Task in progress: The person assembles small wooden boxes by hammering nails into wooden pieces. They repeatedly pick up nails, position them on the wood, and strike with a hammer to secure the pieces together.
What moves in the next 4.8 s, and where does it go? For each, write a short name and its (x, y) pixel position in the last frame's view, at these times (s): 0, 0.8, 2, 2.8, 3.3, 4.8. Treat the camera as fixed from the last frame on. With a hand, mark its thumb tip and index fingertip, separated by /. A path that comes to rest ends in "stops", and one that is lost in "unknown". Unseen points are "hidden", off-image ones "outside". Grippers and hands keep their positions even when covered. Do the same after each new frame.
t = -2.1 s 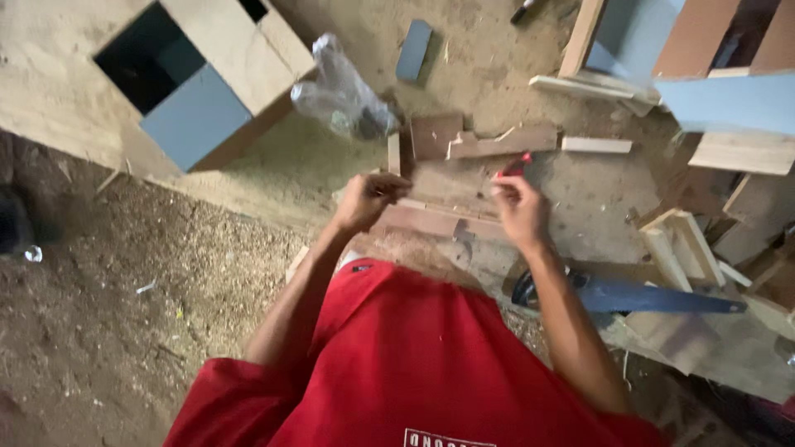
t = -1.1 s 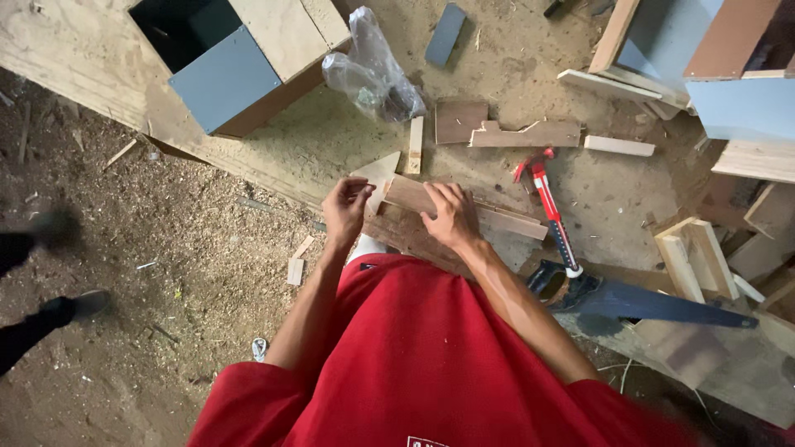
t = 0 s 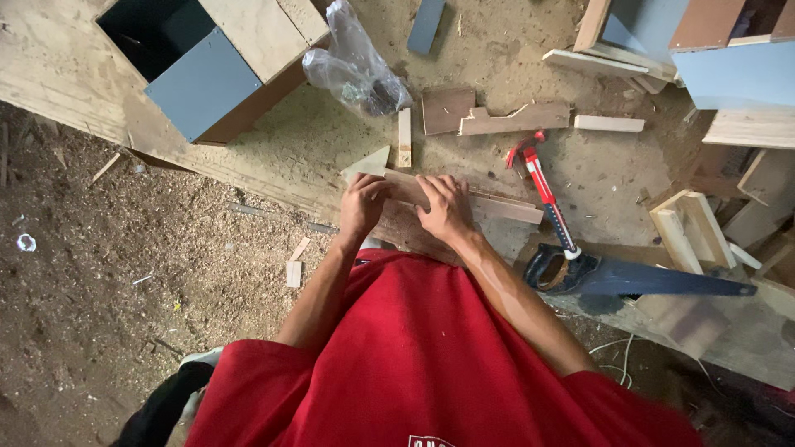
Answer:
red claw hammer: (545, 194) (545, 194) (552, 198) (481, 209) (482, 213) (455, 250)
right hand: (419, 210)/(420, 179) (421, 210)/(412, 173) (530, 199)/(552, 181) (439, 210)/(456, 189) (440, 213)/(457, 190) (433, 218)/(440, 211)

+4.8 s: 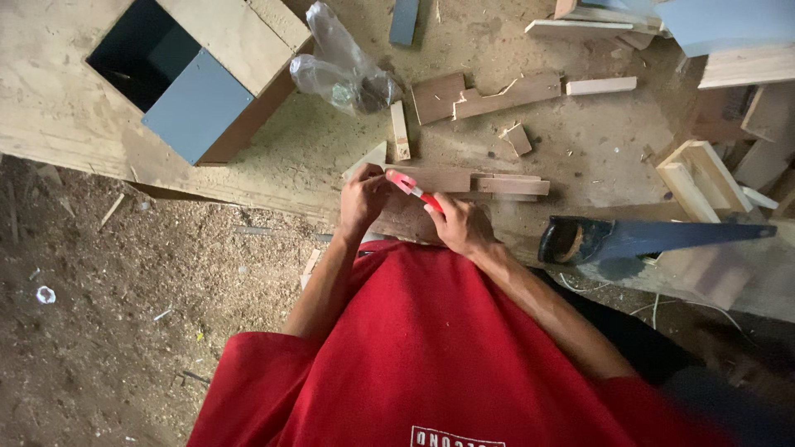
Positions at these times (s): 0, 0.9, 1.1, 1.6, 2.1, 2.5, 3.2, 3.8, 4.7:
red claw hammer: (430, 201) (437, 192) (434, 193) (433, 193) (444, 170) (441, 171) (469, 143) (471, 149) (502, 154)
long wooden plank assembly: (462, 183) (463, 183) (462, 182) (462, 180) (460, 180) (460, 183) (485, 150) stops
left hand: (389, 190)/(391, 181) (384, 189)/(391, 180) (385, 187)/(389, 180) (383, 186)/(388, 177) (378, 186)/(389, 176) (378, 185)/(388, 173) (405, 154)/(414, 147) (408, 153)/(416, 146) (408, 159)/(416, 147)
right hand: (429, 208)/(434, 200) (432, 195)/(444, 194) (431, 201)/(443, 200) (431, 196)/(443, 196) (433, 200)/(444, 155) (439, 200)/(448, 163) (469, 166)/(471, 137) (466, 170)/(473, 137) (490, 156)/(497, 153)

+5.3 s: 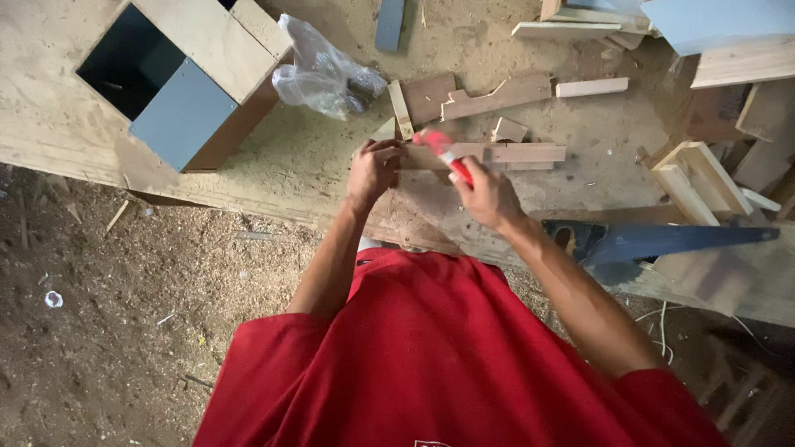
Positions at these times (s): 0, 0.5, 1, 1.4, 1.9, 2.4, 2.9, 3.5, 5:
red claw hammer: (460, 170) (437, 181) (452, 175) (458, 167) (449, 157) (447, 160) (448, 159) (444, 173) (444, 179)
right hand: (455, 174)/(460, 173) (435, 186)/(438, 181) (448, 185)/(454, 182) (450, 169)/(460, 166) (435, 169)/(450, 142) (435, 174)/(447, 147) (433, 170)/(447, 141) (436, 178)/(448, 175) (439, 185)/(448, 177)

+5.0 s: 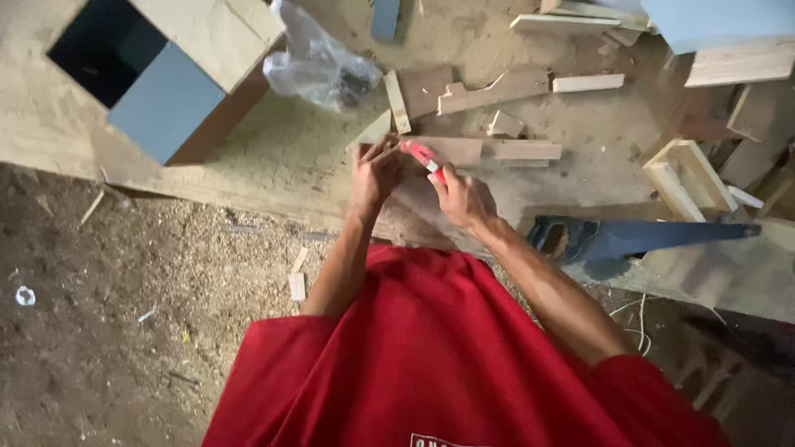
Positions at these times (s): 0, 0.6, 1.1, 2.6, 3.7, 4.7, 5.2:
red claw hammer: (437, 175) (450, 155) (443, 152) (442, 149) (440, 178) (447, 158) (448, 155)
left hand: (399, 166)/(405, 150) (400, 164)/(405, 155) (396, 153)/(402, 143) (405, 168)/(398, 133) (399, 167)/(398, 135) (404, 158)/(402, 141) (399, 155)/(397, 137)
right hand: (433, 181)/(442, 173) (436, 158)/(454, 143) (425, 161)/(443, 143) (430, 154)/(446, 146) (439, 181)/(447, 177) (435, 162)/(450, 153) (436, 161)/(451, 155)

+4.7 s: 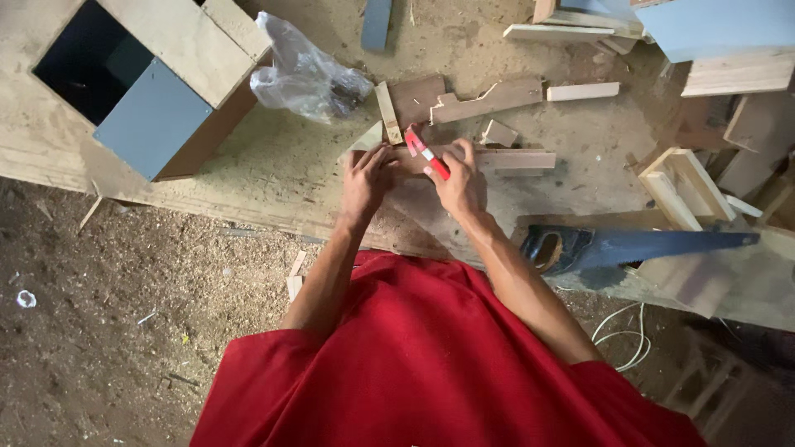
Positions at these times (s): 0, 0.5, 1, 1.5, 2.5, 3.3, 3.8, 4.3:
red claw hammer: (437, 165) (439, 163) (438, 166) (437, 165) (436, 166) (434, 162) (435, 162) (421, 183)
long wooden plank assembly: (470, 160) (471, 156) (467, 157) (464, 160) (463, 161) (458, 163) stops
right hand: (426, 170)/(441, 161) (426, 169)/(442, 163) (425, 170)/(443, 166) (423, 173)/(440, 166) (423, 172)/(439, 164) (418, 169)/(435, 162) (424, 163)/(439, 163) (412, 183)/(426, 181)

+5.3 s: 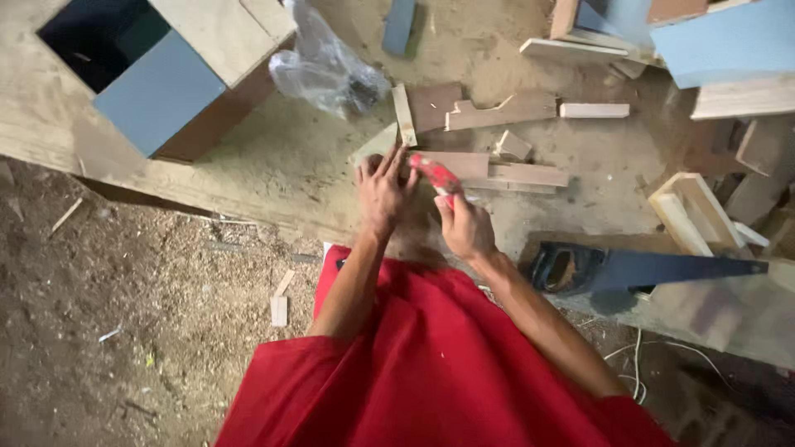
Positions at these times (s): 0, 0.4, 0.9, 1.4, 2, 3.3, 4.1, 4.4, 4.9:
red claw hammer: (448, 197) (445, 178) (438, 179) (446, 159) (449, 166) (429, 167) (423, 188) (448, 171) (475, 183)
long wooden plank assembly: (482, 170) (481, 163) (481, 158) (481, 153) (484, 155) stops
left hand: (412, 161)/(404, 133) (413, 159)/(402, 134) (414, 161)/(400, 133) (419, 171)/(397, 131) (405, 172)/(402, 139) stops
right hand: (436, 189)/(443, 178) (435, 177)/(445, 175) (432, 180)/(443, 175) (437, 168)/(446, 170) (441, 170)/(451, 174) (417, 168)/(419, 144) (417, 196)/(429, 176) (439, 165)/(440, 158) (462, 197)/(457, 178)

